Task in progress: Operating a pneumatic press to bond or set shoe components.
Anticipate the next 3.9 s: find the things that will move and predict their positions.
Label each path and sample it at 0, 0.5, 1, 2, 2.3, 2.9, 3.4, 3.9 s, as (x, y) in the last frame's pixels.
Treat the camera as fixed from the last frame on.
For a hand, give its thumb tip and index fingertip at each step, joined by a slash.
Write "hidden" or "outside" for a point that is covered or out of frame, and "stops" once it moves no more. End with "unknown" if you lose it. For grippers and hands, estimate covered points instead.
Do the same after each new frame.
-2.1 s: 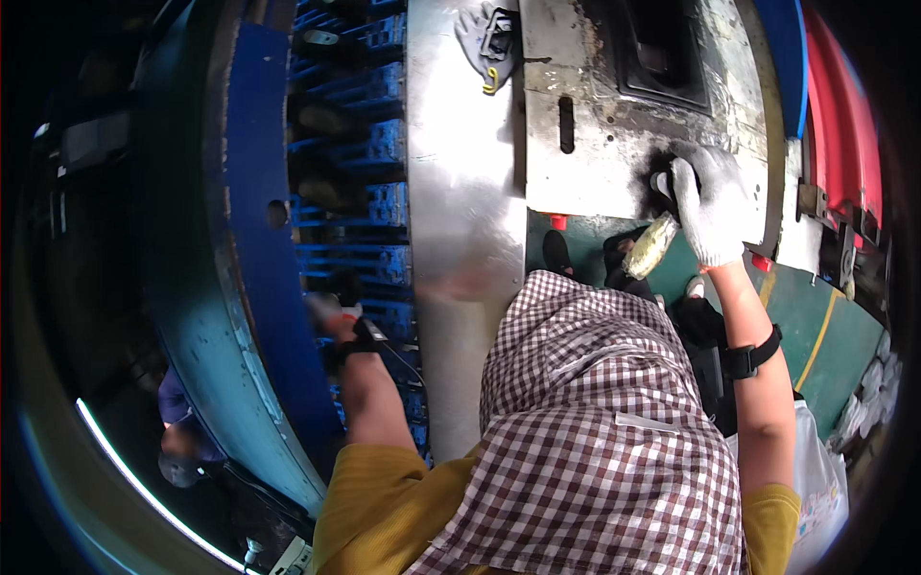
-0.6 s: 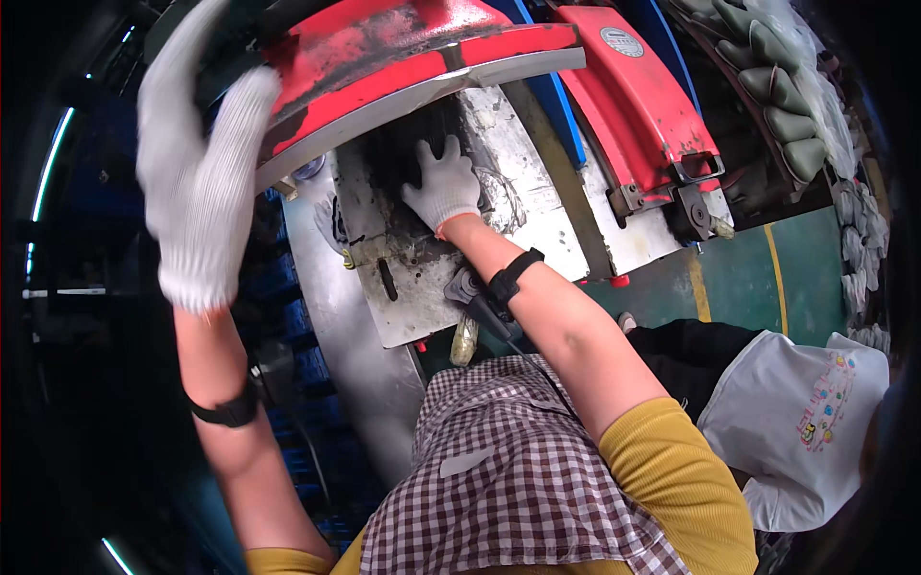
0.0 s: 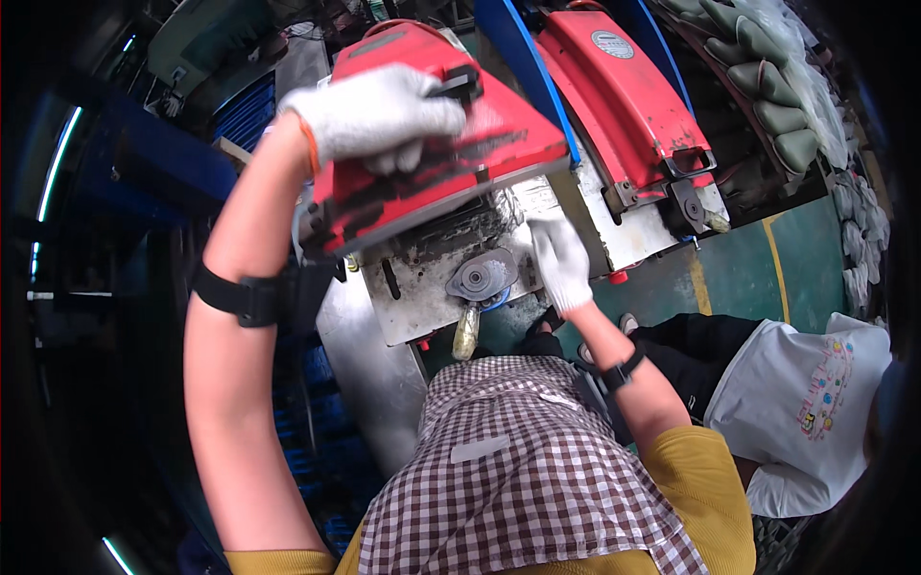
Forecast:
press locking lever with taped handle: (466, 332) (464, 337) (528, 291) (528, 291) (528, 291) (528, 291) hidden hidden
left hand: (463, 118)/(438, 135) (481, 238)/(459, 231) (482, 237)/(457, 235) (485, 235)/(453, 240) (490, 235)/(458, 235) (546, 201)/(545, 183) (663, 207)/(683, 172) (665, 206)/(685, 168)
right hand: (526, 238)/(527, 223) (459, 328)/(435, 334) (611, 244)/(607, 239) (703, 198)/(699, 206) stops

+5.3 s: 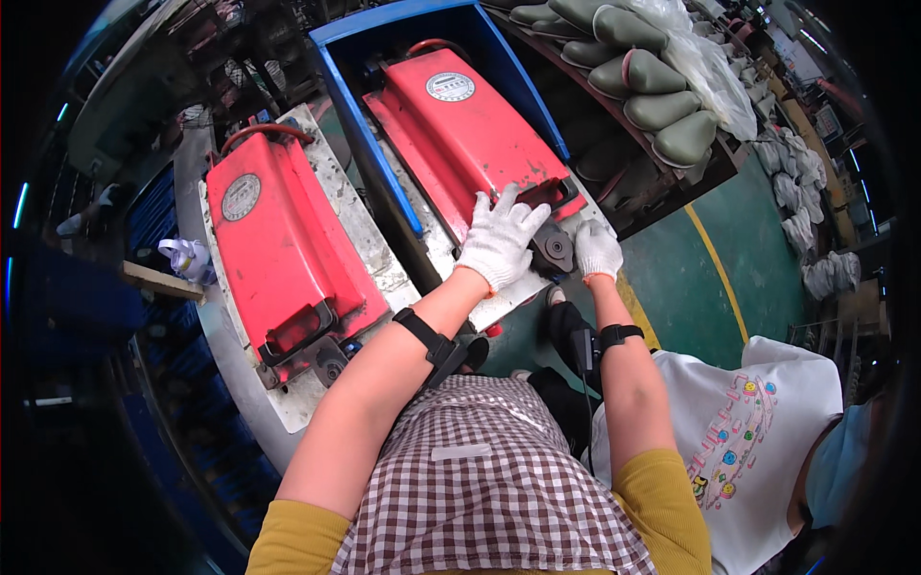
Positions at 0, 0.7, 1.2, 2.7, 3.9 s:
red press lid: (472, 132) (471, 132) (482, 116) (491, 16) (491, 16)
press locking lever with taped handle: (594, 246) (587, 261) (559, 292) stops
black shoe on green last: hidden hidden hidden (397, 262) (256, 444)
left hand: (526, 253)/(542, 206) (520, 247)/(538, 203) (537, 228)/(554, 178) (377, 295)/(392, 267) (245, 447)/(247, 446)
right hand: (585, 223)/(585, 228) (580, 239)/(582, 244) (559, 284)/(567, 270) (467, 275)/(434, 267) (388, 368)/(378, 347)

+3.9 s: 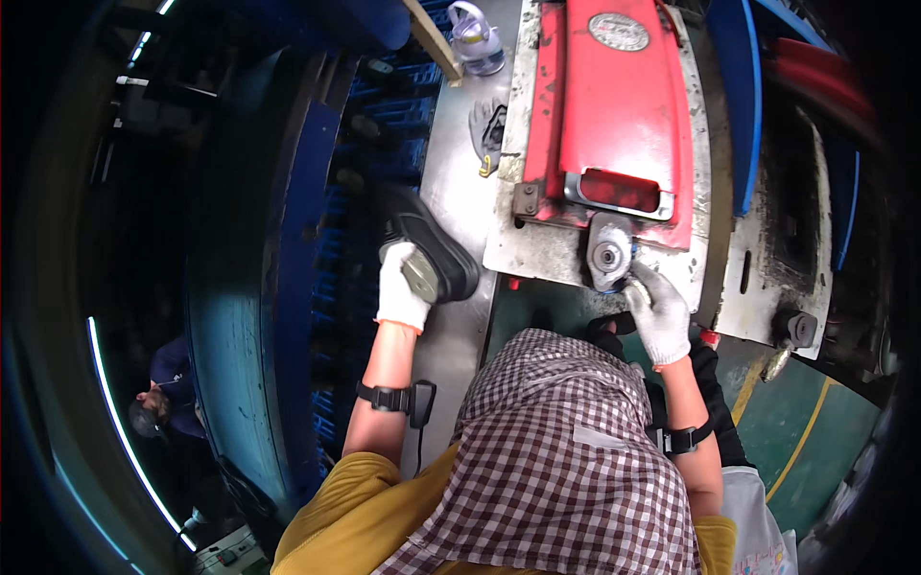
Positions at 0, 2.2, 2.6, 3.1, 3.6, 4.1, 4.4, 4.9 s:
red press lid: (827, 79) (827, 79) (827, 79) (827, 79) hidden hidden (869, 193) (823, 187)
press locking lever with taped handle: (633, 292) hidden hidden (687, 309) (687, 309) (687, 309) (687, 309) hidden
black shoe on green last: hidden (742, 243) (782, 355) (814, 302) (808, 184) (805, 220) hidden hidden
left hand: (409, 242)/(412, 242) (664, 335)/(676, 233) (773, 354)/(796, 347) unknown
right hand: (630, 292)/(636, 266) (701, 315)/(729, 259) (776, 377)/(766, 329) (809, 340)/(808, 299) (793, 206)/(809, 180) (820, 235)/(831, 230) (782, 360)/(781, 361) (779, 374)/(765, 366)

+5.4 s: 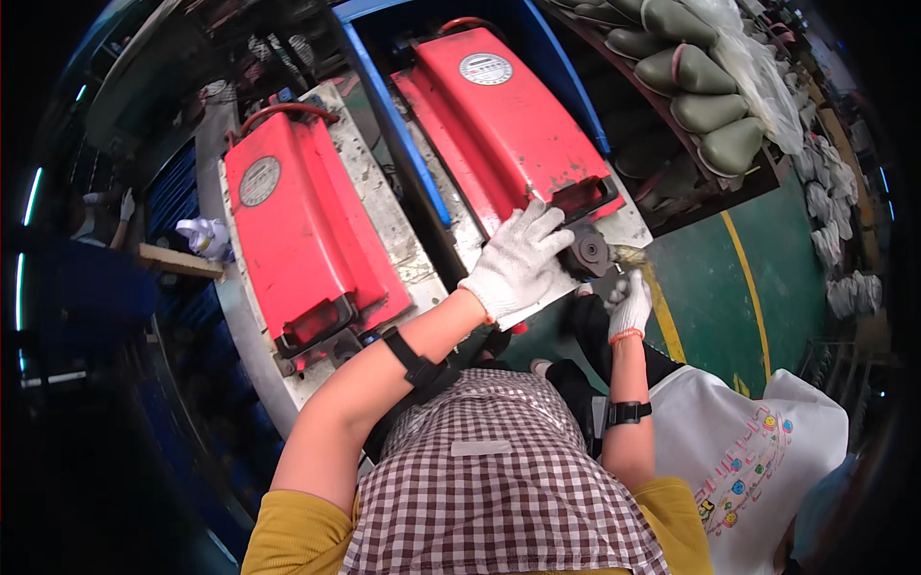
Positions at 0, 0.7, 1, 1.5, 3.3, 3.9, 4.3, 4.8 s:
press locking lever with taped handle: hidden (394, 360) (392, 367) (399, 358) (400, 357) (399, 356) (402, 405) (359, 411)
left hand: (543, 267)/(569, 234) (369, 318)/(351, 320) (367, 321)/(349, 323) (372, 315)/(350, 318) (372, 317)/(351, 319) (378, 313)/(352, 316) (384, 316)/(361, 317) (355, 316)/(342, 309)
right hand: (636, 269)/(627, 271) (378, 375)/(388, 353) (375, 375)/(385, 357) (379, 369)/(392, 352) (378, 371)/(391, 357) (377, 365)/(393, 362) (371, 378)/(392, 395) (358, 393)/(393, 402)

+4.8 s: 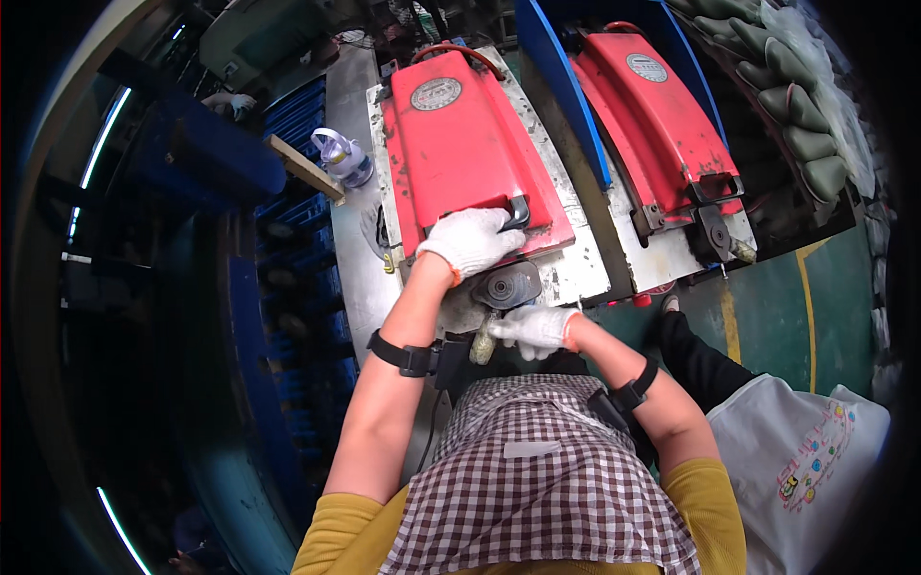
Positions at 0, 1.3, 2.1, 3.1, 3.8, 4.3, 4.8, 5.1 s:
red press lid: (463, 147) (435, 80) stops
black shoe on green last: hidden (493, 252) (426, 313) (312, 361) hidden hidden hidden hidden
black shoe on green last: hidden hidden hidden hidden hidden (341, 444) (416, 235) (454, 158)
left hand: (521, 237)/(499, 234) (434, 248)/(479, 241) (365, 330)/(416, 299) (308, 374)/(292, 392) (317, 444)/(317, 454) (331, 456)/(343, 447) (420, 310)/(416, 282) (376, 259)/(320, 214)
right hand: (486, 326)/(511, 347) (570, 266)/(519, 256) (461, 322)/(451, 301) (486, 294)/(478, 277) (489, 296)/(484, 280) (486, 295)/(481, 278) (432, 295)/(441, 233) (449, 187)/(457, 147)

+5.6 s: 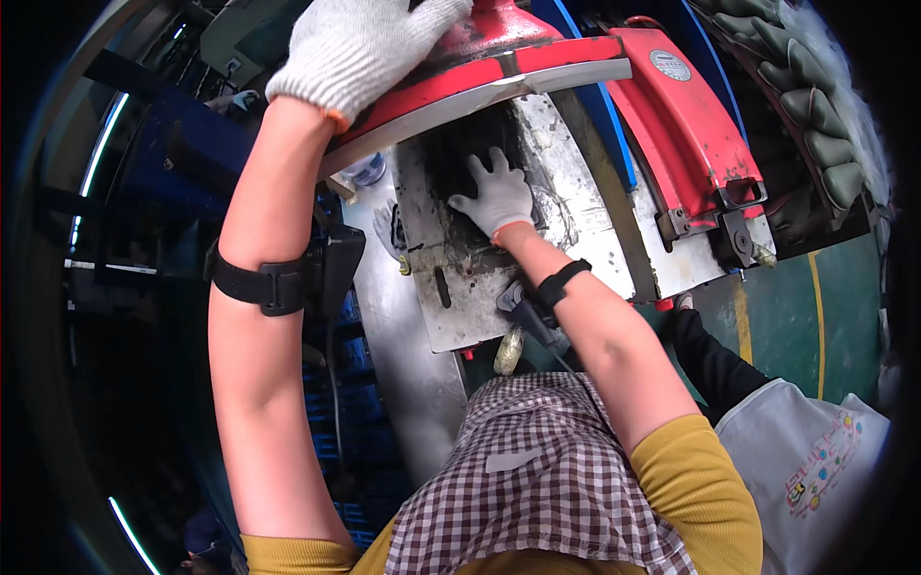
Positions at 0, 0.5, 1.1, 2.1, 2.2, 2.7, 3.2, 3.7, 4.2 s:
red press lid: (468, 55) (482, 136) (480, 156) (480, 154) (483, 151) (485, 155) (491, 148) stops
red press lid: (685, 122) (685, 122) (685, 122) (685, 122) (685, 122) (685, 122) (685, 122) (686, 114) (734, 87)
press locking lever with taped handle: (508, 352) (508, 352) (563, 344) (569, 314) stops
press locking lever with taped handle: (764, 256) (764, 256) (764, 256) (755, 255) (756, 255) (756, 256) (758, 253) (724, 282) hidden
left hand: (458, 2)/outside (538, 201)/(520, 209) (545, 256)/(524, 249) (546, 255)/(513, 251) (547, 254)/(514, 250) (544, 252)/(513, 254) (557, 214)/(556, 197) (721, 235)/(741, 207) (768, 133)/(779, 103)
right hand: (464, 196)/(479, 155) (569, 335)/(566, 335) (554, 318)/(534, 329) (747, 228)/(745, 240) (749, 230)/(745, 240) (750, 232)/(746, 242) (752, 228)/(748, 237) (722, 281)/(729, 282) (689, 178)/(707, 158)

